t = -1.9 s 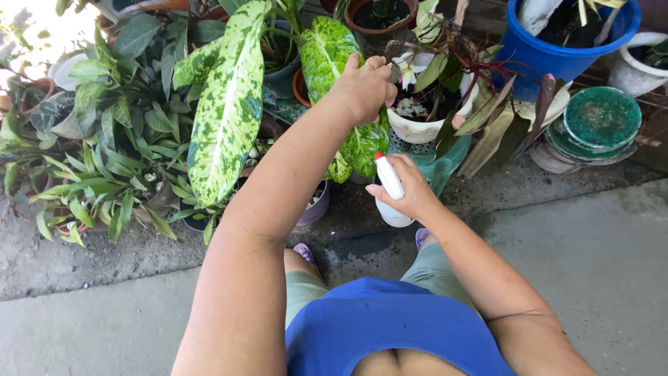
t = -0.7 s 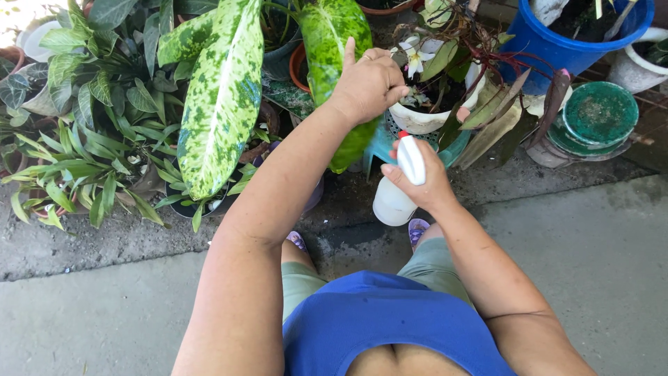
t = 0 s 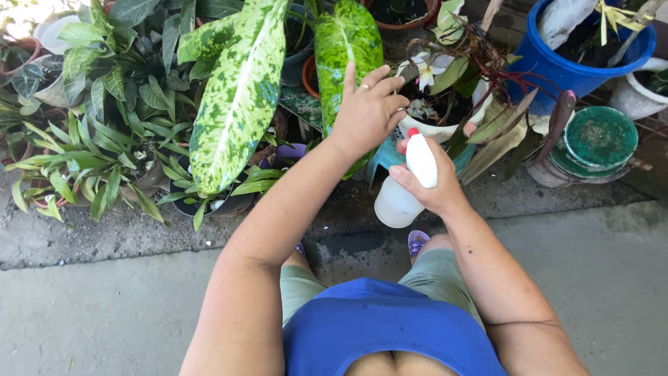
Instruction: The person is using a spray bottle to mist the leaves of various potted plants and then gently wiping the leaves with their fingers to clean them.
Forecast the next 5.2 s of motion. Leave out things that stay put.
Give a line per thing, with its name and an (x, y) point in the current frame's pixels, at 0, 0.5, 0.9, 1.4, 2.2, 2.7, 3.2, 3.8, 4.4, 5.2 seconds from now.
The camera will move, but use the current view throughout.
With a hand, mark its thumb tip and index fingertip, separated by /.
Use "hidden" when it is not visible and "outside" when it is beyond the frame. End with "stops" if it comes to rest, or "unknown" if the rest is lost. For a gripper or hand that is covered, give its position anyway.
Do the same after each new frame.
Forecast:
white spray bottle with red nozzle: (405, 188) (398, 196) (389, 205) (379, 215) (383, 229) (381, 230) (382, 222) (381, 207) (381, 211) (382, 216)
left hand: (404, 114)/(407, 103) (361, 134)/(332, 98) (355, 148)/(330, 119) (359, 151)/(348, 130) (363, 141)/(365, 153) (368, 152)/(366, 157) (366, 149)/(359, 138) (376, 138)/(370, 137) (356, 135)/(367, 150) (370, 141)/(375, 142)
right hand: (394, 171)/(402, 144) (383, 178)/(393, 158) (374, 189)/(384, 168) (363, 200)/(374, 175) (369, 216)/(378, 195) (367, 217)/(377, 196) (366, 210)/(377, 184) (366, 192)/(378, 169) (362, 198)/(374, 172) (365, 206)/(376, 178)

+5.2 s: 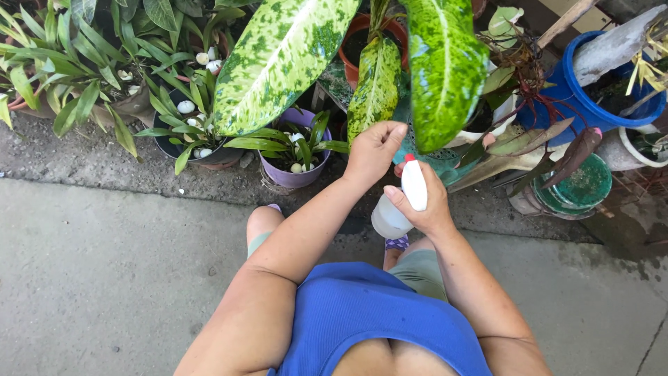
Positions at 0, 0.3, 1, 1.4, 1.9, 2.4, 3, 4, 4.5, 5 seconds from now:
white spray bottle with red nozzle: (399, 205) (395, 210) (390, 209) (396, 211) (409, 207) (405, 209) (392, 212) (392, 207) (390, 200) (376, 188)
left hand: (402, 127)/(406, 129) (399, 139)/(398, 131) (398, 143)/(392, 147) (395, 144)/(401, 129) (414, 137)/(412, 140) (402, 134)/(408, 139) (376, 171)/(368, 146) (375, 140)/(377, 135) (357, 117)/(358, 108) (332, 92)/(334, 79)
right hand: (385, 191)/(402, 166) (382, 196)/(395, 170) (376, 195)/(390, 170) (386, 194)/(400, 177) (405, 188)/(421, 170) (398, 190)/(415, 172) (380, 196)/(396, 175) (380, 196)/(393, 172) (380, 187)/(393, 164) (362, 179)/(375, 153)

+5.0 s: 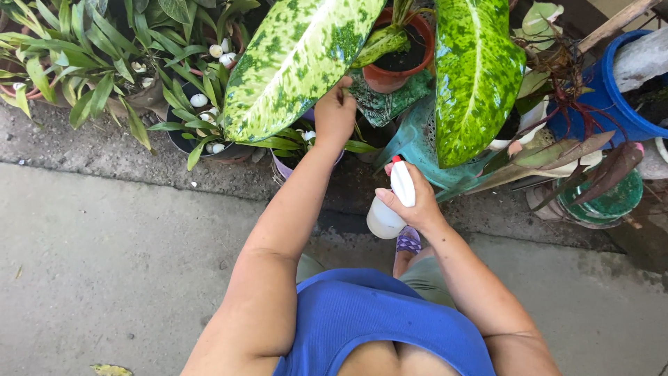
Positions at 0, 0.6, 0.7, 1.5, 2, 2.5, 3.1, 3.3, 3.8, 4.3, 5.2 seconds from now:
white spray bottle with red nozzle: (391, 204) (391, 203) (393, 200) (396, 200) (397, 225) (395, 218) (397, 197) (394, 200) (385, 194) (392, 193) (380, 180)
left hand: (349, 99)/(351, 85) (344, 100)/(342, 96) (343, 104)/(343, 88) (348, 109)/(347, 92) (353, 117)/(352, 93) (360, 131)/(368, 109) (388, 197)/(411, 148) (401, 208)/(408, 137) (413, 177)/(406, 128) (431, 179)/(416, 133) (408, 156)/(394, 122)
right hand: (377, 194)/(392, 166) (380, 181)/(390, 167) (385, 177)/(395, 165) (388, 180)/(397, 159) (380, 208)/(384, 187) (385, 201)/(394, 181) (386, 178)/(415, 152) (381, 173)/(407, 146) (446, 166)/(426, 149) (450, 161)/(450, 157) (436, 170)/(434, 169)

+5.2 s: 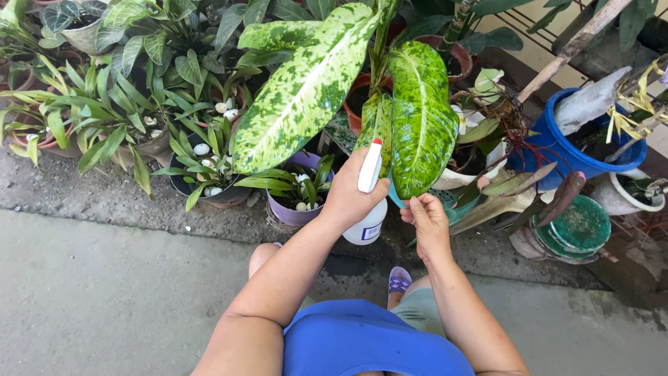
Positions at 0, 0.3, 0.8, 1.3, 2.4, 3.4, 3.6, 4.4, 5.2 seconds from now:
white spray bottle with red nozzle: (366, 201) (367, 204) (373, 225) (380, 235) (404, 244) (369, 226) (357, 224) (291, 211) (267, 220)
left hand: (388, 179)/(376, 154) (385, 186)/(378, 167) (399, 214)/(396, 187) (407, 228)/(407, 200) (427, 243)/(429, 218) (391, 220)/(387, 188) (380, 216)/(375, 182) (304, 193)/(293, 165) (280, 200)/(268, 177)
right hand: (415, 198)/(414, 198) (414, 199)/(414, 198) (418, 194)/(418, 192) (419, 197)/(418, 192) (433, 213)/(432, 207) (397, 223)/(409, 197) (387, 224)/(397, 194) (328, 162)/(334, 132) (294, 150)/(301, 123)

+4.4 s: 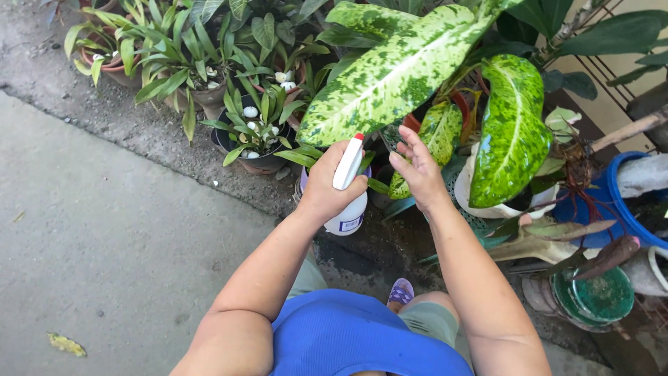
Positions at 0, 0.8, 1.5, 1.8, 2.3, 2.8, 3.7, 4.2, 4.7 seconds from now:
white spray bottle with red nozzle: (345, 192) (319, 194) (312, 195) (313, 193) (305, 194) (306, 194) (370, 202) (402, 226) (413, 227)
left hand: (364, 178)/(360, 149) (337, 178)/(332, 153) (328, 178)/(322, 152) (329, 177)/(321, 146) (318, 178)/(309, 154) (319, 177)/(310, 153) (394, 191)/(395, 164) (427, 226)/(432, 191) (434, 227)/(437, 196)
right hand: (392, 155)/(403, 128) (363, 135)/(373, 111) (382, 122)/(384, 100) (392, 121)/(393, 99) (392, 120)/(391, 100) (393, 120)/(391, 100) (415, 162)/(417, 145) (513, 200)/(478, 186) (477, 198)/(475, 197)

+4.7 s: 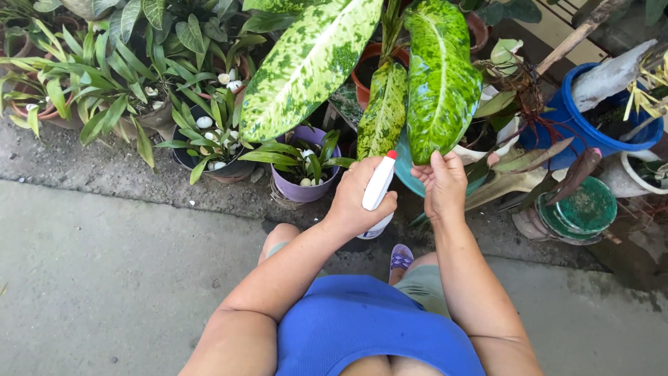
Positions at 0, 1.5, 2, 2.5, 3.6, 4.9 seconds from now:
white spray bottle with red nozzle: (375, 201) (380, 222) (378, 209) (383, 213) (406, 219) (435, 218)
left hand: (395, 195)/(390, 163) (401, 219)/(400, 192) (397, 204)/(394, 176) (405, 209)/(402, 177) (429, 223)/(434, 189) (459, 220)/(466, 191)
right hand: (437, 153)/(435, 153) (438, 153)/(439, 149) (439, 155)/(446, 145) (434, 158)/(441, 147) (449, 165)/(453, 156) (487, 186)/(493, 190)

